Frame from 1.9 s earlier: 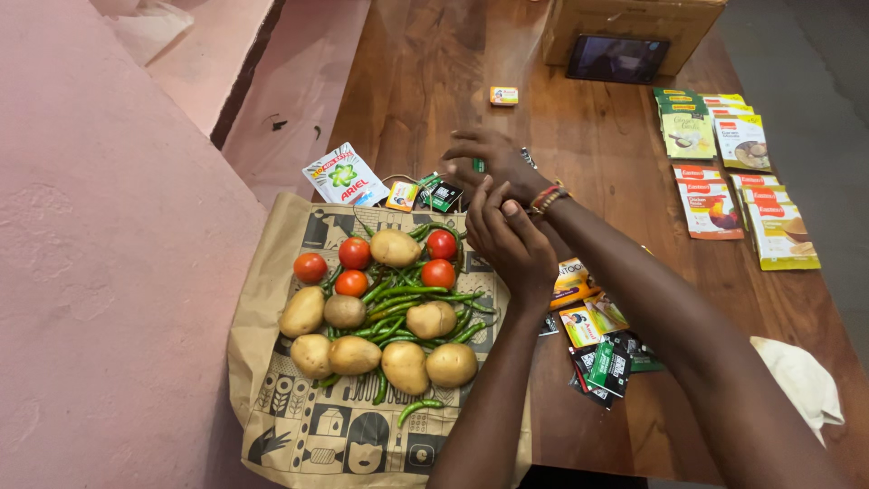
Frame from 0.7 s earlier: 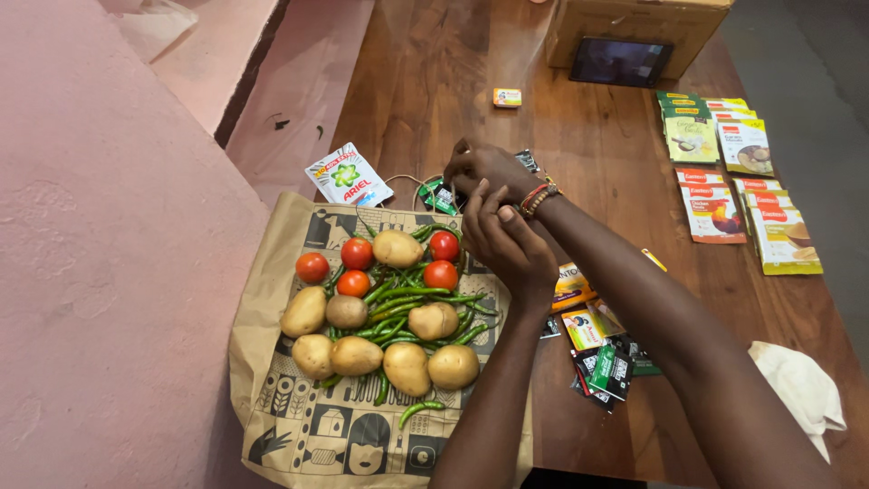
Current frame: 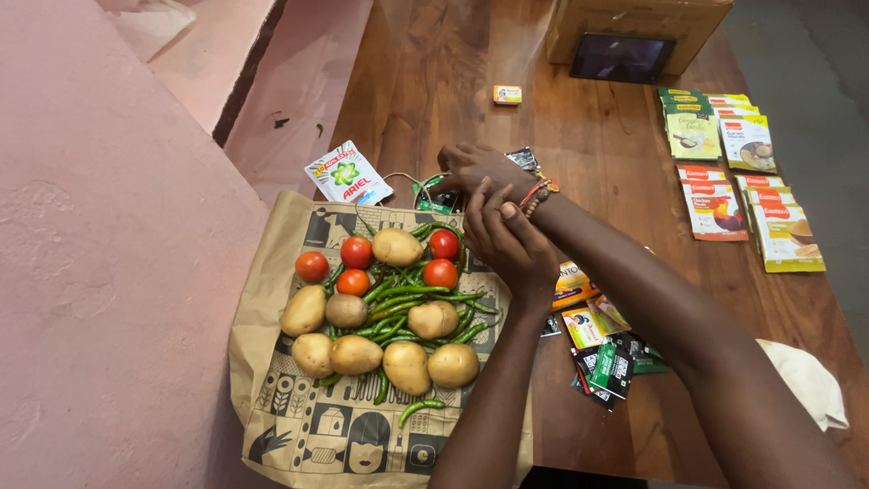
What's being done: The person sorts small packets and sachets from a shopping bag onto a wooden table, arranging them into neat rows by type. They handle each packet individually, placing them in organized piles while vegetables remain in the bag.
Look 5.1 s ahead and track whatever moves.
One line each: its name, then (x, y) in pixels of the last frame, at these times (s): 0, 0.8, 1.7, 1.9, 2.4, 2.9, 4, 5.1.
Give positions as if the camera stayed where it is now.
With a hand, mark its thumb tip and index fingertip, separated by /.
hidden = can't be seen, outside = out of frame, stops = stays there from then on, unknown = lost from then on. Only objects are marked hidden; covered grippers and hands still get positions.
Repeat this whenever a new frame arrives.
white Ariel detergent sachet: (348, 177) (348, 177) (348, 177) (348, 177) (348, 177) (348, 177) (346, 153) (372, 117)
small yellow Amul butter packet: hidden hidden (505, 163) (534, 166) hidden hidden hidden hidden
bunch of green and black sachets: (436, 194) (479, 186) (493, 193) (521, 197) (564, 237) (599, 248) hidden hidden
left hand: (508, 205)/(506, 187) (547, 202)/(539, 195) (595, 215)/(585, 203) (583, 212)/(575, 203) (476, 204)/(494, 194) (574, 211)/(566, 214) (592, 240)/(577, 228) (592, 235)/(577, 227)
right hand: (458, 196)/(435, 197) (491, 171)/(476, 159) (477, 214)/(476, 172) (516, 212)/(508, 180) (571, 251)/(553, 233) (593, 268)/(575, 254) (385, 174)/(362, 158) (377, 155)/(375, 138)

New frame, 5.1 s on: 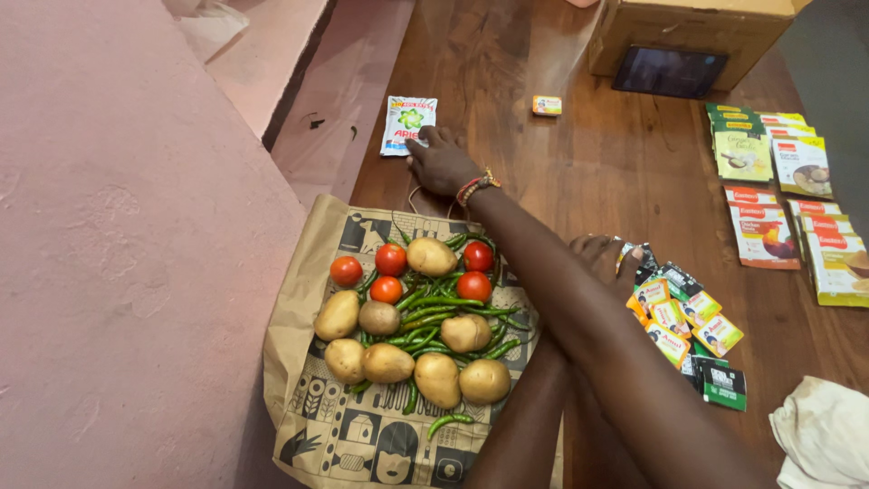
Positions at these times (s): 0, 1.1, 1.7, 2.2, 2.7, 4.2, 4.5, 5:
orange Santoor soap bar: (652, 335) (652, 335) (652, 335) (633, 343) (663, 340) (466, 136) (456, 125) (458, 115)
left hand: (635, 255)/(618, 246) (641, 266)/(625, 251) (601, 228)/(596, 218) (625, 239)/(620, 237) (621, 233)/(620, 247) (661, 289)/(640, 246) stops
right hand: (413, 163)/(410, 146) (403, 148)/(410, 125) (640, 213)/(630, 196) (624, 349)/(619, 301) (660, 351)/(651, 294) (481, 142)/(478, 126) (467, 131)/(465, 119) (473, 122)/(465, 110)

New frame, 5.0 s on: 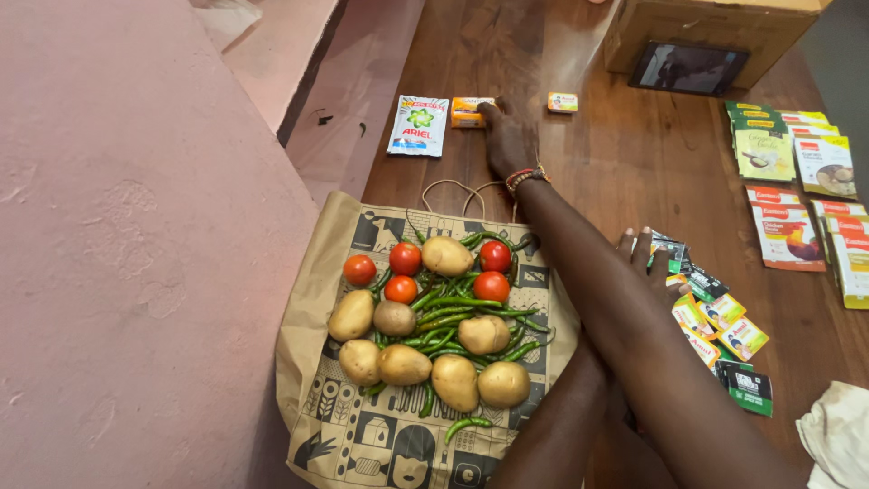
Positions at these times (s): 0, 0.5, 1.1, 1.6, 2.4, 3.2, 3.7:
small yellow Amul butter packet: (562, 102) (562, 102) (552, 104) (523, 110) (519, 111) (524, 120) (524, 120)
left hand: (683, 294)/(658, 247) (683, 292)/(659, 245) (673, 276)/(675, 245) (667, 282)/(664, 243) (668, 289)/(663, 246) (670, 278)/(656, 237) (626, 242)/(611, 222)
right hand: (488, 119)/(480, 106) (484, 120)/(483, 99) (543, 122)/(547, 111) (535, 130)/(524, 114) (532, 132)/(520, 114) (599, 127)/(599, 96) (697, 269)/(684, 256)

